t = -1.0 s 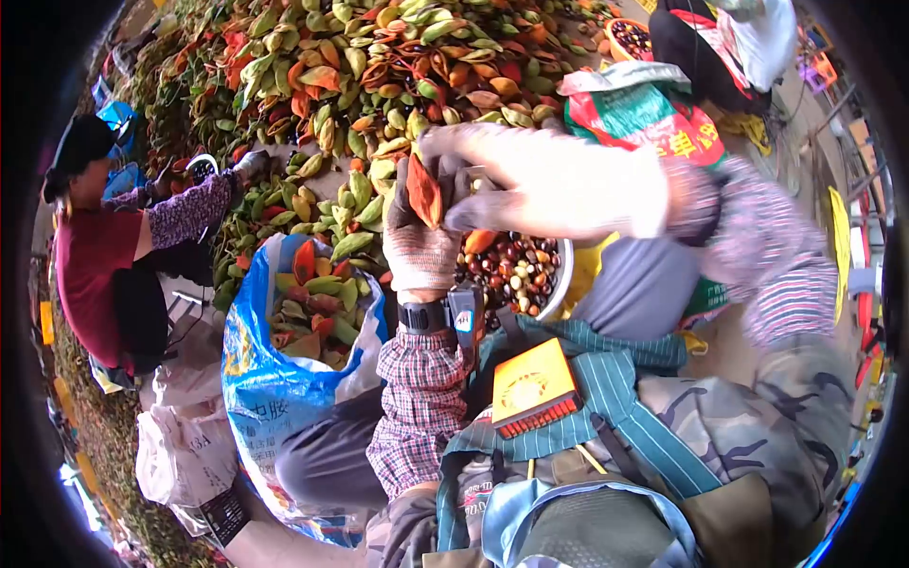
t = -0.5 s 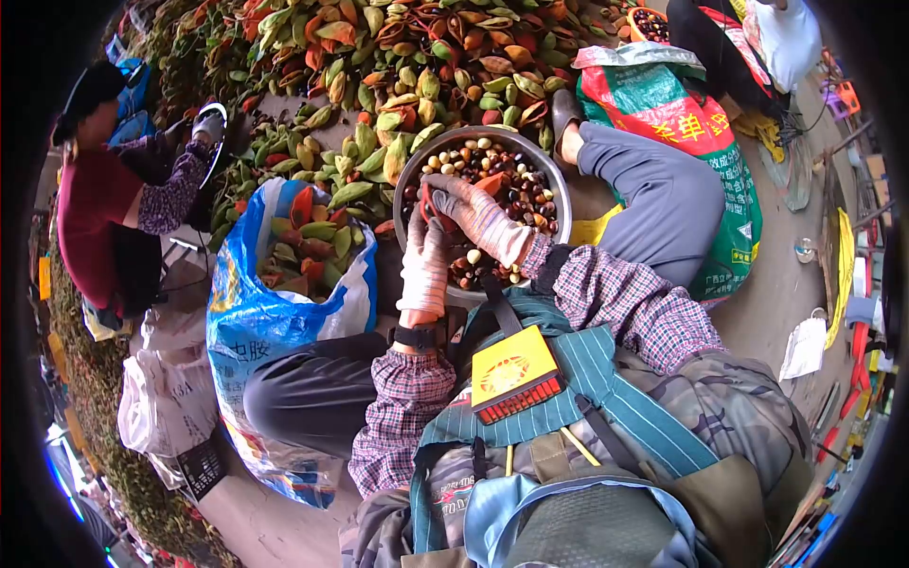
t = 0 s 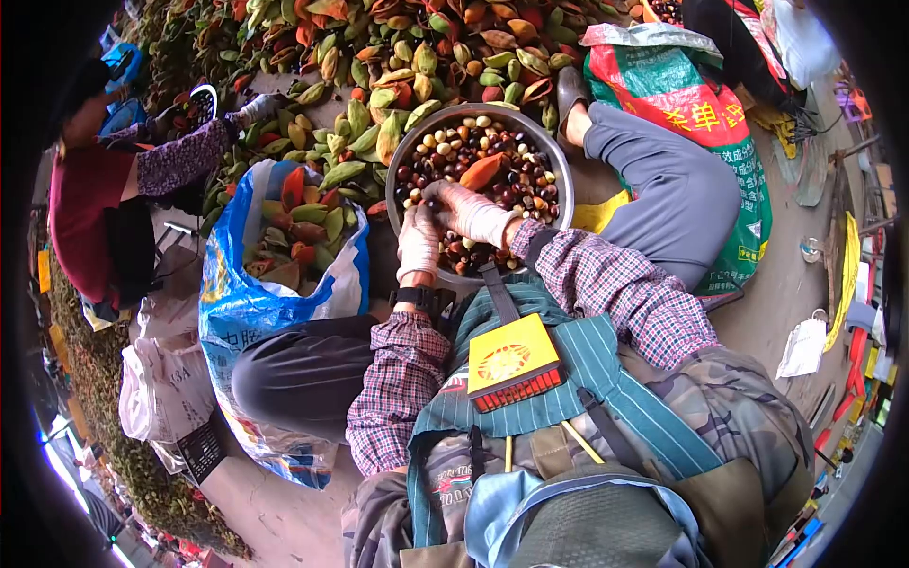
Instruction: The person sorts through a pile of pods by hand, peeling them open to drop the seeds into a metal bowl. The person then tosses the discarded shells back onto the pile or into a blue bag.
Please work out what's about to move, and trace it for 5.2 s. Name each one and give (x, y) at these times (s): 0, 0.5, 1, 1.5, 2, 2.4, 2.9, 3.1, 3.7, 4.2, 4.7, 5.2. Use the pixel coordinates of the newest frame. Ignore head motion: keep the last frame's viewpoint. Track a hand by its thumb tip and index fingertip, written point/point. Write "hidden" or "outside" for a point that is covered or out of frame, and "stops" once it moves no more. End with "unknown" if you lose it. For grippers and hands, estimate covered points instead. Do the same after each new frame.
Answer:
smooth orange pod: (480, 172) (472, 173) (458, 193) (450, 161) hidden hidden hidden hidden hidden hidden hidden hidden
yellowish pod: hidden hidden hidden hidden hidden (389, 134) (393, 136) (471, 136) (447, 171) (445, 169) (287, 208) (305, 237)
left hand: (423, 202)/(429, 207) (301, 216)/(303, 215) (433, 178)/(441, 176) (432, 170)/(425, 155) (351, 182)/(331, 182) (393, 144)/(376, 148) (394, 149)/(382, 141) (468, 172)/(461, 161) (424, 170)/(437, 178) (432, 179)/(429, 176) (320, 223)/(302, 203) (430, 154)/(398, 130)
right hand: (434, 212)/(427, 191) (489, 173)/(482, 157) (447, 162)/(455, 145) (433, 185)/(424, 186) (466, 193)/(464, 183) (455, 192)/(450, 179) (458, 157)/(458, 144) (453, 139)/(468, 118) (459, 167)/(450, 147) (460, 198)/(442, 191) (451, 109)/(445, 101) (408, 119)/(413, 115)

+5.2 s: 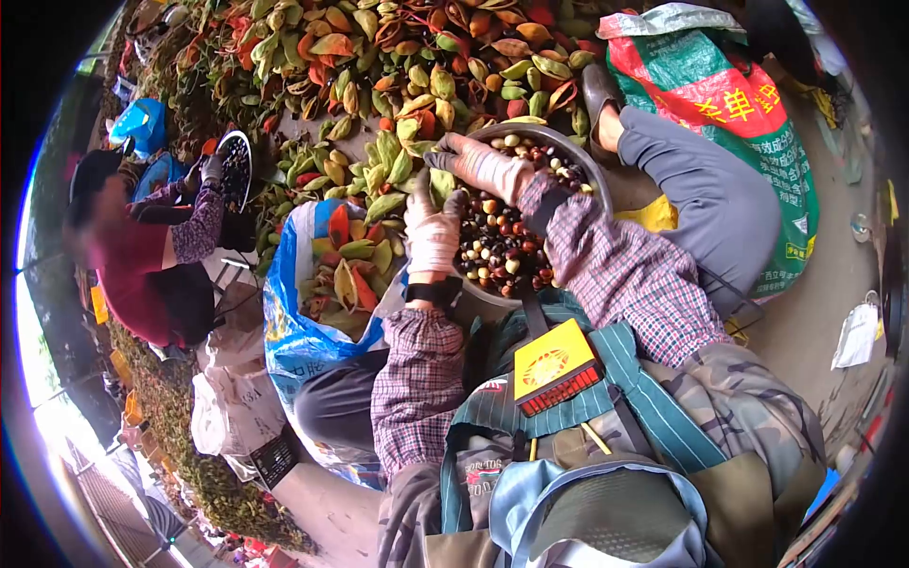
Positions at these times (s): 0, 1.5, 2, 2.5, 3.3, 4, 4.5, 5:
light green pod: (442, 185) (463, 222) (442, 219) hidden hidden hidden hidden hidden
left hand: (454, 196)/(420, 175) (458, 211)/(452, 209) (427, 207)/(441, 210) (378, 234)/(362, 229) (464, 211)/(453, 186) (437, 209)/(446, 203) (450, 192)/(459, 199) (455, 193)/(454, 185)
right hand: (427, 163)/(434, 155) (457, 247)/(448, 221) (486, 229)/(479, 229) (476, 257)/(471, 254) (440, 177)/(438, 171) (458, 223)/(456, 209) (464, 241)/(457, 206) (477, 230)/(472, 213)

